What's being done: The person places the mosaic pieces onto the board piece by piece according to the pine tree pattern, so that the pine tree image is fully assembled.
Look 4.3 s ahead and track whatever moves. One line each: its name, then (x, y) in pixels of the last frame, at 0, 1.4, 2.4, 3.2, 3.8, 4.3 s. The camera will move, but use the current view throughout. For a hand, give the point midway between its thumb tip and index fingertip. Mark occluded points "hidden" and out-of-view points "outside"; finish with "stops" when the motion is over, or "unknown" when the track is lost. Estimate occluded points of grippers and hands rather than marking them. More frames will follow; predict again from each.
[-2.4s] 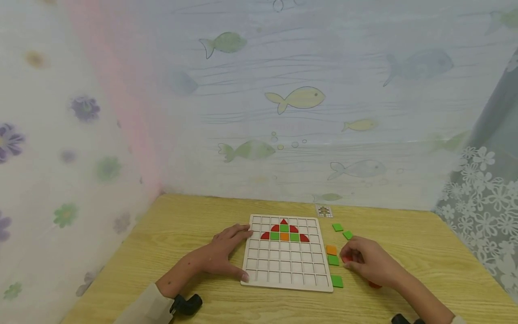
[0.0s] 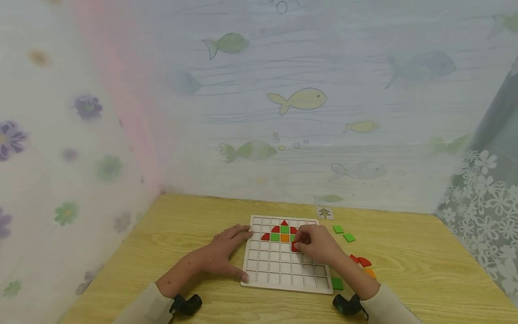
red quarter-circle mosaic tile: (355, 258) hidden (353, 260) (351, 262) (346, 255) (331, 249)
right hand: (293, 245) (316, 243) (349, 260) (347, 262) (339, 255) (323, 252)

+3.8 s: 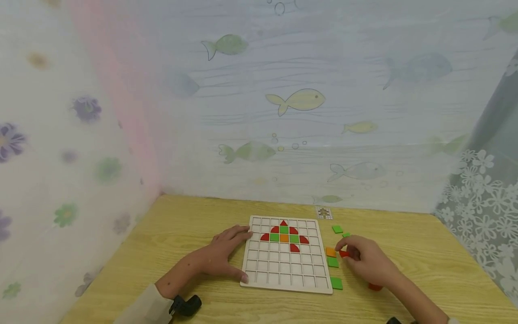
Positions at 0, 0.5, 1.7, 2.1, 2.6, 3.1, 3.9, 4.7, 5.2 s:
red quarter-circle mosaic tile: (345, 254) (330, 248) (282, 243) (276, 247) stops
right hand: (337, 254) (322, 252) (280, 241) (274, 244) (272, 244) (271, 245) (276, 244) (315, 245) (339, 252)

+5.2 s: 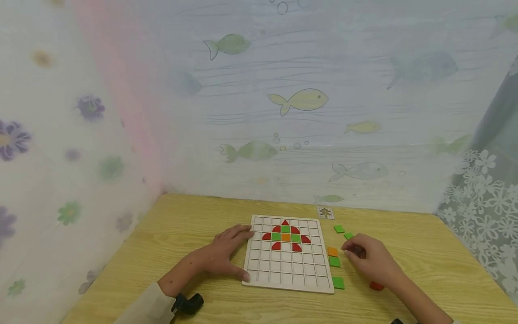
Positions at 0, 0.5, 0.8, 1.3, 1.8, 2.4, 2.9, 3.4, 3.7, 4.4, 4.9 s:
green square mosaic tile: (334, 262) (334, 262) (334, 262) (334, 262) (334, 261) (335, 262) (324, 251) (302, 244) (291, 242) (287, 246) (287, 247)
right hand: (340, 251) (336, 257) (333, 260) (333, 254) (330, 261) (332, 261) (322, 249) (301, 241) (291, 240) (285, 243) (286, 245)

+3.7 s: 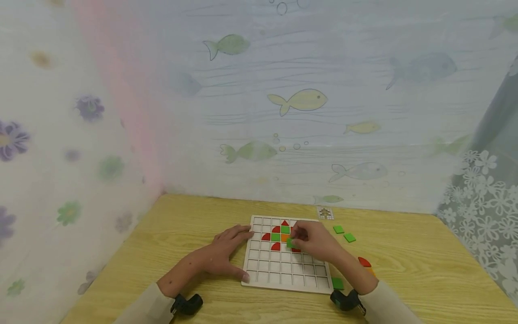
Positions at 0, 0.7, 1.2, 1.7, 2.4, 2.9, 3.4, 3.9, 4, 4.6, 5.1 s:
red quarter-circle mosaic tile: (378, 288) (378, 288) (378, 288) (378, 288) (378, 288) (378, 288) (378, 288) (379, 288) (379, 288) (377, 281) (362, 269)
right hand: (290, 241) (284, 244) (285, 246) (289, 244) (328, 255) (353, 265) (370, 275) (369, 280) (369, 280) (370, 280) (356, 271)

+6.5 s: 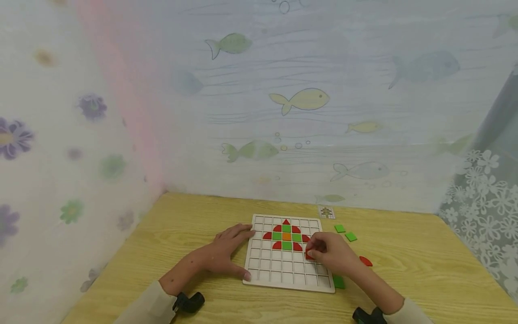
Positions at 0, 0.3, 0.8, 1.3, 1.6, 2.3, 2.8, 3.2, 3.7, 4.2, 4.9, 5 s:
red quarter-circle mosaic tile: (366, 261) (366, 261) (366, 261) (365, 260) (365, 260) (364, 259) (363, 259) (363, 258) (362, 257) (349, 253) (320, 248) (315, 248)
right hand: (305, 252) (305, 255) (305, 254) (323, 251) (339, 252) (360, 256) (358, 260) (356, 259) (355, 260) (344, 253) (316, 247) (313, 247)

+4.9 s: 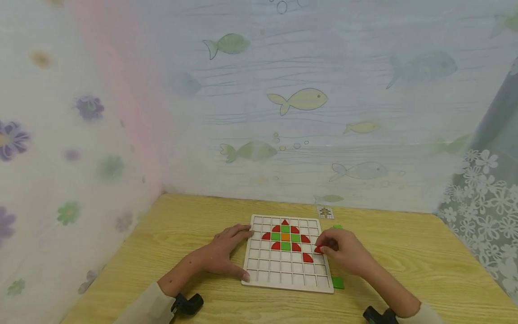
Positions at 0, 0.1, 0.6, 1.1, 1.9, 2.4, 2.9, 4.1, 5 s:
red quarter-circle mosaic tile: (320, 249) (315, 249) (295, 250) (276, 249) (265, 255) stops
right hand: (316, 248) (312, 248) (292, 248) (273, 247) (262, 251) (262, 252) (263, 250) (307, 232) (332, 224)

